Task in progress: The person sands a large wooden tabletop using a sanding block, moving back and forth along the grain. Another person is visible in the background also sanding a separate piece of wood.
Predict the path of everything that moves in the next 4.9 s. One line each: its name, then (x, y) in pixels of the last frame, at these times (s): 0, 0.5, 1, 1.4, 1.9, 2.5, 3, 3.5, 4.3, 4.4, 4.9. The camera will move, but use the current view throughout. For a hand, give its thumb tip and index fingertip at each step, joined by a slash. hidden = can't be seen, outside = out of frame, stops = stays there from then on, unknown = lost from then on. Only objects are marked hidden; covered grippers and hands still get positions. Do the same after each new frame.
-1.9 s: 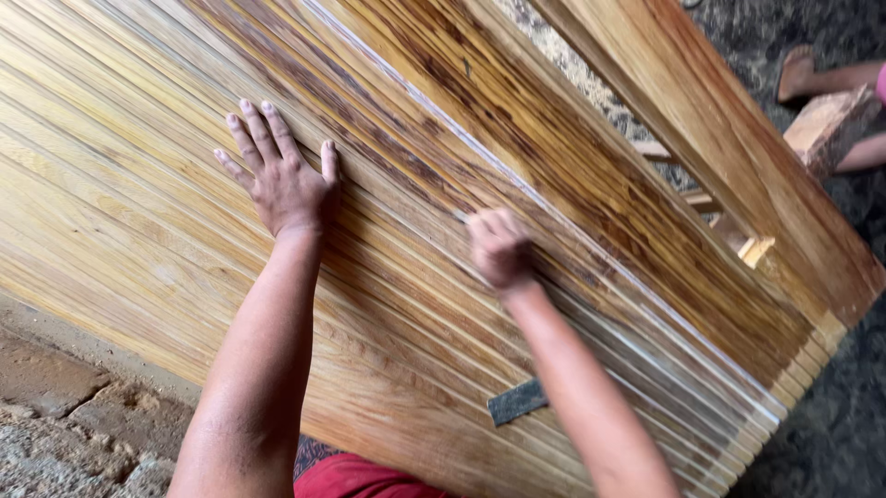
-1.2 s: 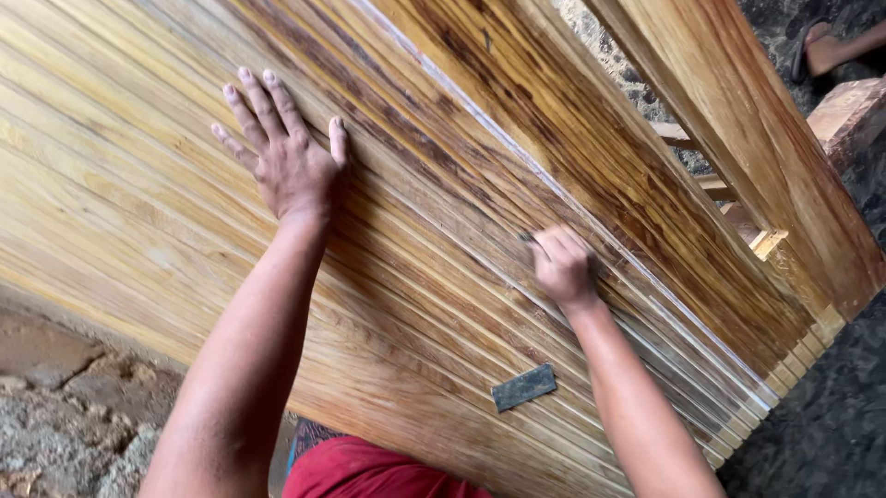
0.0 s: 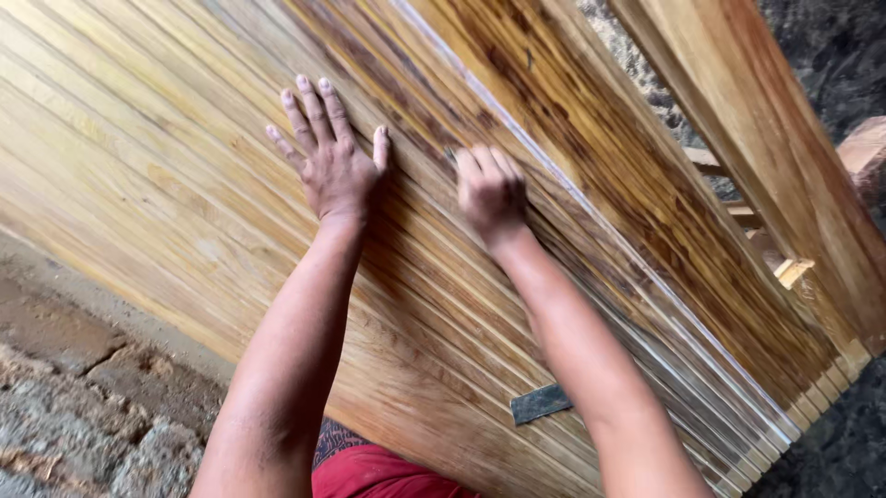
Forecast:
small folded dark sandpaper piece: (451, 156) (471, 174) (501, 207) (531, 234) (479, 172) (426, 111) (396, 79) (378, 52) (375, 94) (375, 99) (344, 60)
left hand: (384, 130)/(317, 85) (402, 141)/(339, 97) (422, 161)/(366, 117) (422, 156)/(365, 115) (428, 157)/(372, 114) (423, 162)/(375, 113) (275, 29)/outside (265, 18)/outside (280, 42)/outside (281, 52)/outside (281, 54)/outside
right hand: (469, 168)/(470, 175) (489, 199)/(482, 192) (517, 222)/(509, 216) (540, 236)/(534, 240) (492, 184)/(486, 179) (445, 127)/(441, 131) (417, 95)/(409, 96) (388, 53)/(381, 59) (334, 30)/(319, 5) (383, 96)/(378, 98) (362, 64)/(352, 53)

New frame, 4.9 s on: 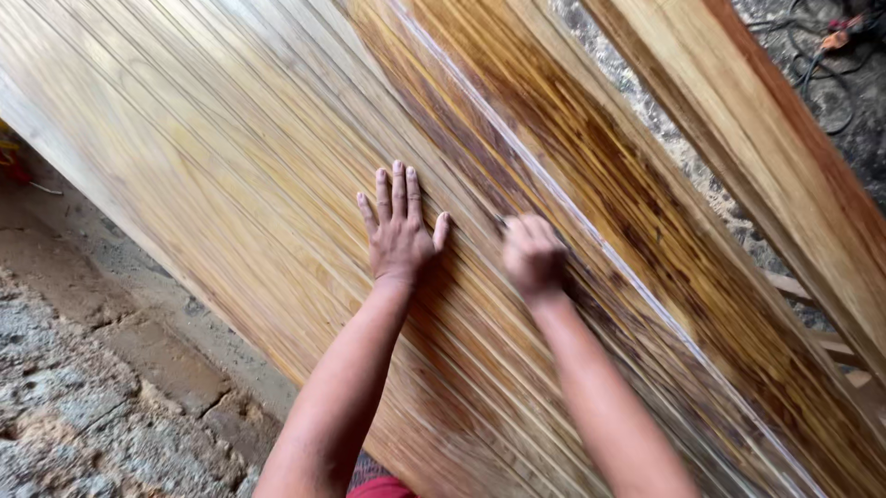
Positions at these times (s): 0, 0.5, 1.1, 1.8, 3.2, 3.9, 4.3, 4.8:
small folded dark sandpaper piece: (503, 224) (486, 202) (455, 165) (412, 108) (360, 25) (442, 113) outside outside
left hand: (447, 211)/(407, 168) (450, 215)/(411, 169) (443, 207)/(403, 158) (256, 29)/outside (276, 20)/outside (278, 25)/outside (277, 20)/outside (266, 6)/outside
right hand: (516, 228)/(509, 220) (498, 208)/(490, 205) (464, 168)/(459, 161) (420, 109)/(416, 109) (381, 39)/(376, 41) (450, 123)/(440, 112) outside outside

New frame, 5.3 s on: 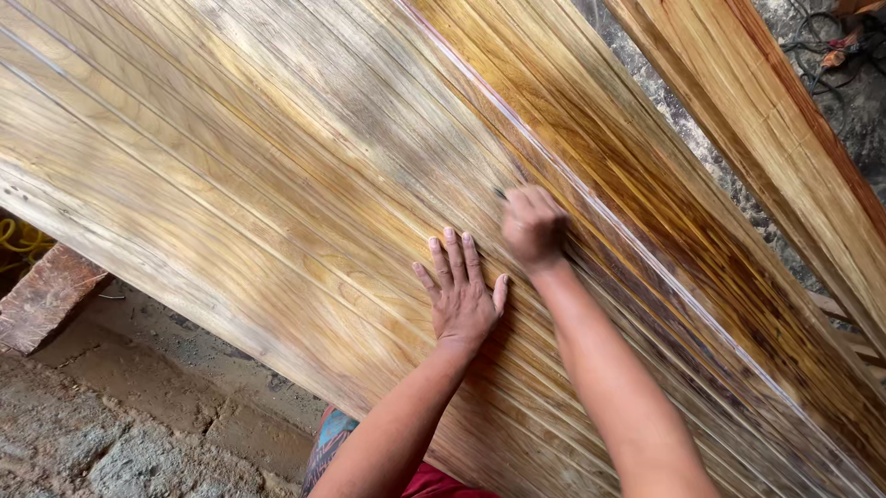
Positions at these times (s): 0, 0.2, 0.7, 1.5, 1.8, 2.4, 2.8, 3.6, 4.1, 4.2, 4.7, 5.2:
small folded dark sandpaper piece: (501, 194) (471, 155) (437, 123) (548, 216) (437, 117) (457, 139) (464, 150) (473, 155) (463, 153) (484, 169) (353, 60) outside
left hand: (504, 270)/(461, 229) (498, 274)/(458, 228) (335, 128)/(271, 90) (341, 127)/(281, 87) (336, 129)/(274, 90) (336, 129)/(273, 89) (335, 130)/(274, 89) (338, 131)/(277, 90) (333, 130)/(271, 90) (333, 128)/(272, 86) (303, 125)/(246, 79) outside
right hand: (510, 187)/(509, 194) (485, 169)/(485, 165) (461, 135)/(451, 136) (546, 203)/(541, 209) (452, 131)/(452, 133) (481, 151)/(477, 165) (487, 154)/(482, 165) (482, 154)/(474, 157) (474, 151)/(463, 145) (494, 171)/(489, 173) (359, 56)/(358, 59) outside

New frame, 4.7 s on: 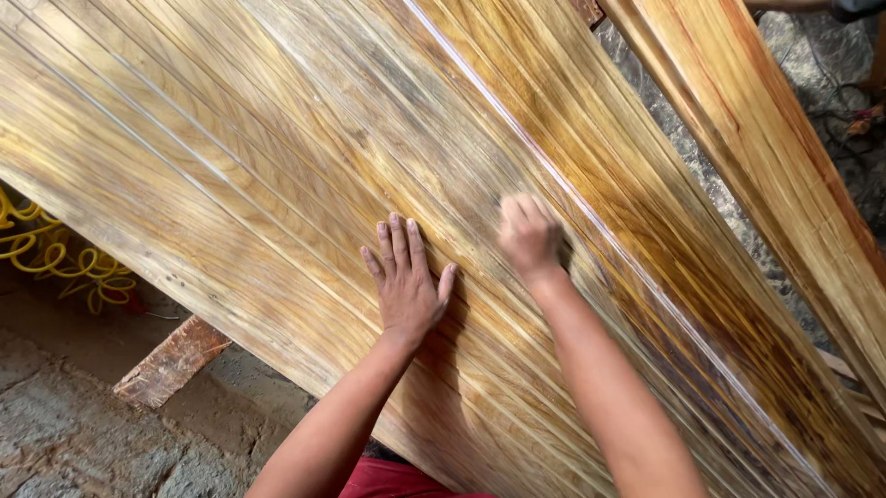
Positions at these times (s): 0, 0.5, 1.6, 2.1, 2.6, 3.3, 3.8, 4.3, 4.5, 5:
small folded dark sandpaper piece: (498, 202) (365, 64) (321, 18) (355, 44) (378, 55) (506, 163) outside outside outside outside
left hand: (454, 261)/(405, 218) (307, 122)/(243, 85) (299, 116)/(238, 74) (301, 112)/(241, 72) (308, 115)/(249, 72) (319, 113)/(257, 71) (309, 121)/(249, 79) (327, 127)/(266, 87) (335, 136)/(276, 99) (335, 129)/(277, 92)
right hand: (505, 200)/(503, 202) (374, 69)/(372, 76) (336, 18)/(332, 36) (359, 39)/(361, 45) (396, 74)/(389, 71) (518, 177)/(511, 179) outside/(331, 0) outside outside outside/(356, 6)

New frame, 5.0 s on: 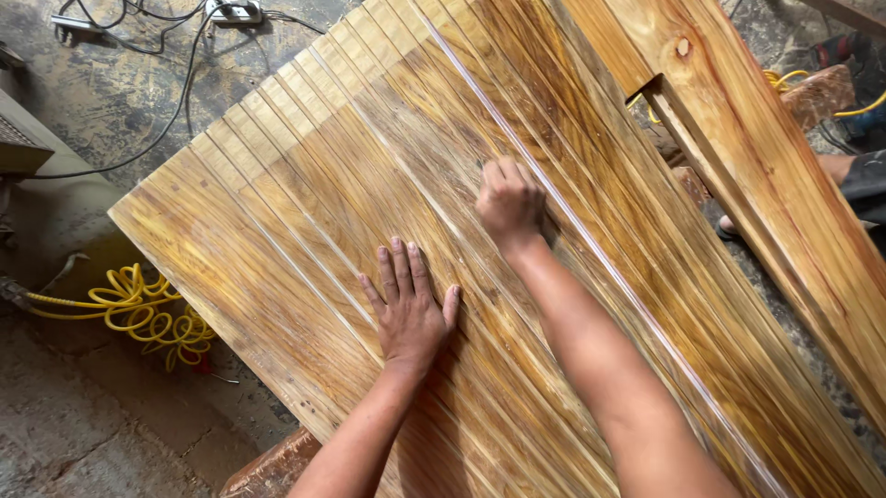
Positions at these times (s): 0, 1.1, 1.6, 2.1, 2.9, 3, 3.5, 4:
small folded dark sandpaper piece: (483, 165) (566, 243) (664, 359) (640, 331) (647, 345) (653, 353) (640, 335) (683, 384)
left hand: (456, 288)/(409, 249) (478, 287)/(431, 247) (548, 346)/(509, 307) (608, 346)/(576, 298) (613, 349)/(580, 301) (608, 348)/(576, 301) stops
right hand: (494, 173)/(490, 183) (575, 252)/(570, 254) (670, 373)/(666, 370) (651, 338)/(645, 349) (660, 344)/(649, 349) (659, 345)/(650, 353) (643, 332)/(641, 338) (692, 396)/(687, 402)

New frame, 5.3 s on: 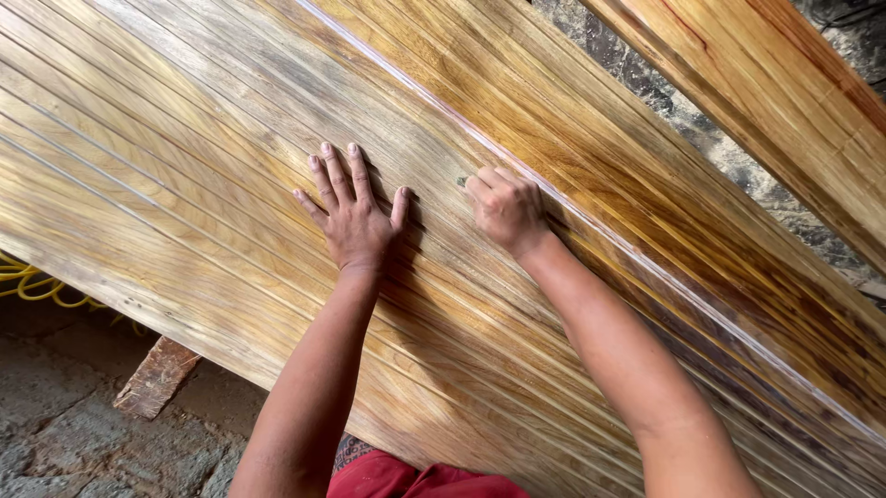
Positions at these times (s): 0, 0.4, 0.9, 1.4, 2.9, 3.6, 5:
small folded dark sandpaper piece: (462, 181) (418, 144) (513, 210) (575, 251) (645, 301) (631, 289) hidden
left hand: (407, 188)/(350, 147) (410, 189)/(353, 148) (412, 189)/(355, 146) (416, 185)/(359, 142) (631, 308)/(643, 297) (620, 293)/(629, 289) (696, 345)/(714, 341)
right hand: (478, 180)/(476, 194) (439, 143)/(431, 159) (526, 219)/(523, 229) (585, 254)/(584, 264) (716, 423)/(758, 446) stops

